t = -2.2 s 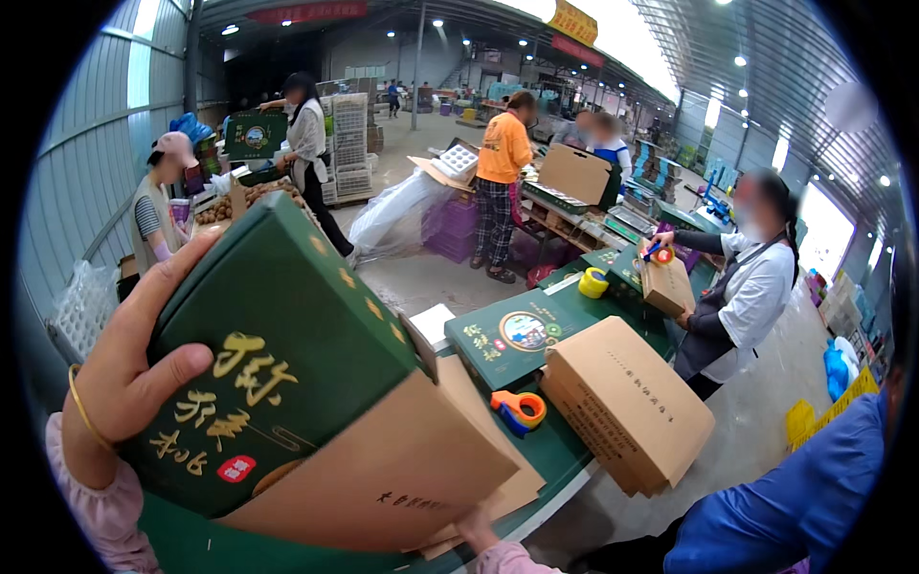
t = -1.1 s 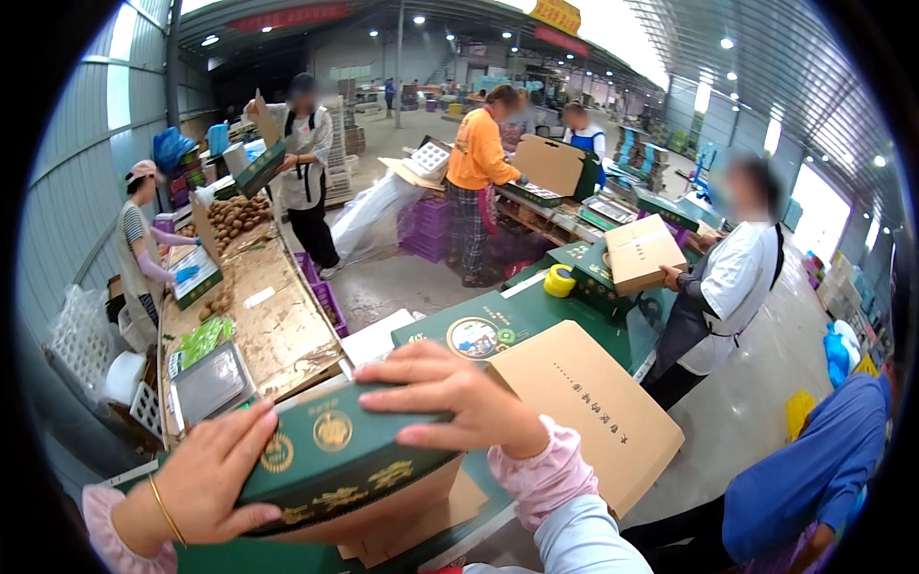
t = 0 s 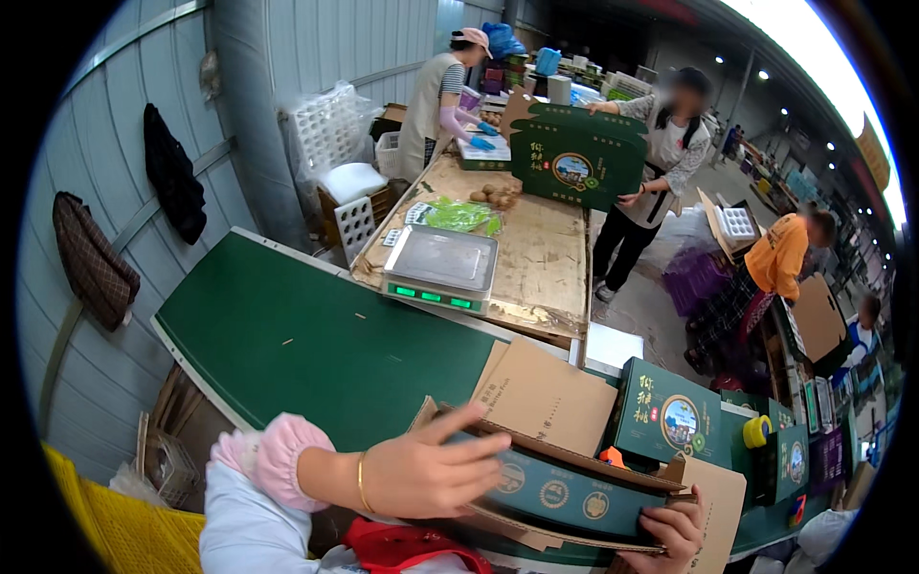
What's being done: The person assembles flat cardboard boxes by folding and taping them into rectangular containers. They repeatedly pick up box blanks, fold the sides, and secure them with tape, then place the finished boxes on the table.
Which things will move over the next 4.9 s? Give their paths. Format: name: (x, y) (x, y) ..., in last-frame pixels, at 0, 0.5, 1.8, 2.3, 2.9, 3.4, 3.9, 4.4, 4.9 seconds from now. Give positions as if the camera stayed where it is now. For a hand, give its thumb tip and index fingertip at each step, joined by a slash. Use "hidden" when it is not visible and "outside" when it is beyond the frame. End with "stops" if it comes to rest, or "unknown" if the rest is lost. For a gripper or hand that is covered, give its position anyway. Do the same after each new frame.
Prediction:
brown printed cardboard box: (546, 495) (557, 489) (656, 457) (710, 490) (756, 536) (757, 519) (814, 517) stops
brown printed cardboard box: (546, 405) (546, 405) (546, 405) (546, 405) (546, 405) (546, 405) (517, 441) (558, 440) (515, 470)
left hand: (468, 508)/(502, 471) (461, 477)/(467, 449) (456, 471)/(470, 390) (505, 438)/(531, 431) (741, 464)/(727, 457) (576, 441)/(570, 418) (441, 440)/(426, 433) (447, 398)/(451, 385) (439, 299)/(455, 305)
right hand: (634, 541)/(657, 509) (657, 533)/(653, 510) (532, 499)/(572, 434) (658, 553)/(712, 513) outside outside (553, 495)/(560, 501) (646, 500)/(646, 480) outside

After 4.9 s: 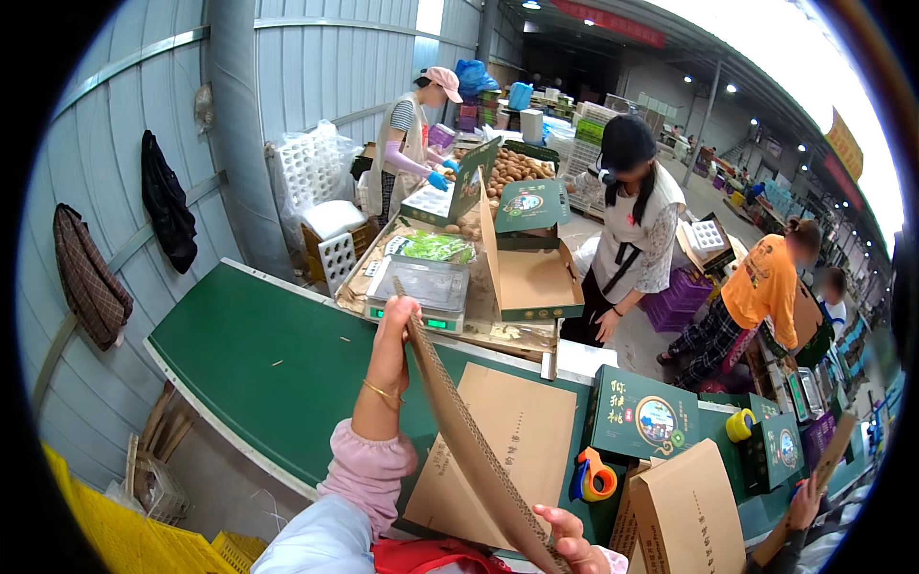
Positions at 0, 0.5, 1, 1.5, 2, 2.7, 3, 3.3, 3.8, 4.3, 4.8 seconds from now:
brown printed cardboard box: (474, 445) (508, 464) (495, 464) (503, 465) (491, 439) (481, 441) (480, 422) (492, 432) (719, 454) (682, 520) (678, 515)
left hand: (401, 302)/(415, 309) (418, 351)/(441, 315) (356, 464)/(427, 418) (335, 523)/(352, 472) (364, 435)/(381, 417) (391, 451)/(392, 421) (386, 413)/(385, 406) (378, 418)/(389, 387) (501, 420)/(499, 422) (589, 415)/(583, 420) (590, 410)/(587, 416)
right hand: outside/(568, 569) (612, 550)/(608, 531) (625, 484)/(639, 452) (628, 476)/(631, 444) (623, 484)/(595, 453) (524, 492)/(537, 428) (494, 457)/(489, 390) (495, 462)/(483, 403) (777, 534)/(774, 525) outside outside

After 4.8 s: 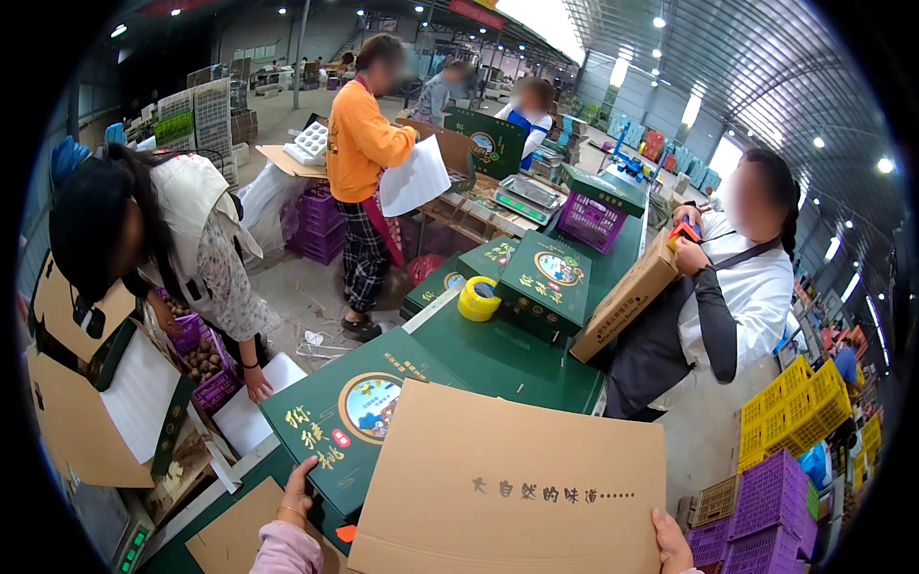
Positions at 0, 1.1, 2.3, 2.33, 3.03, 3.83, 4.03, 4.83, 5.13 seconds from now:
brown printed cardboard box: (514, 488) (525, 455) outside outside outside outside outside outside outside
green kiwi gift box: (359, 412) hidden hidden hidden hidden hidden outside hidden hidden
right hand: (655, 509)/(642, 508) (663, 460)/(649, 455) outside outside outside outside outside outside outside

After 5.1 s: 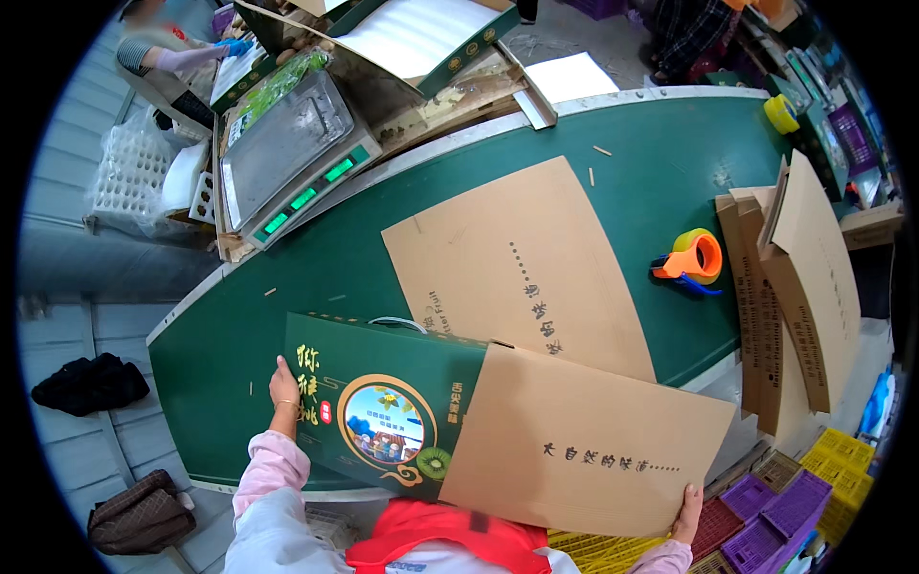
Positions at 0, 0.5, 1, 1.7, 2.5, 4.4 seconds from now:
brown printed cardboard box: (582, 442) (584, 421) (579, 391) (630, 455) (574, 505) (822, 285)
green kiwi gift box: (385, 413) hidden hidden (652, 428) hidden hidden
left hand: (279, 353)/(285, 366) (477, 407)/(461, 392) (507, 416)/(502, 349) outside (379, 552)/(358, 540) (564, 232)/(530, 214)
right hand: (688, 484)/(691, 470) (685, 459)/(684, 446) (673, 459)/(659, 444) (801, 446)/(821, 320) (780, 400)/(795, 346) (797, 383)/(800, 362)

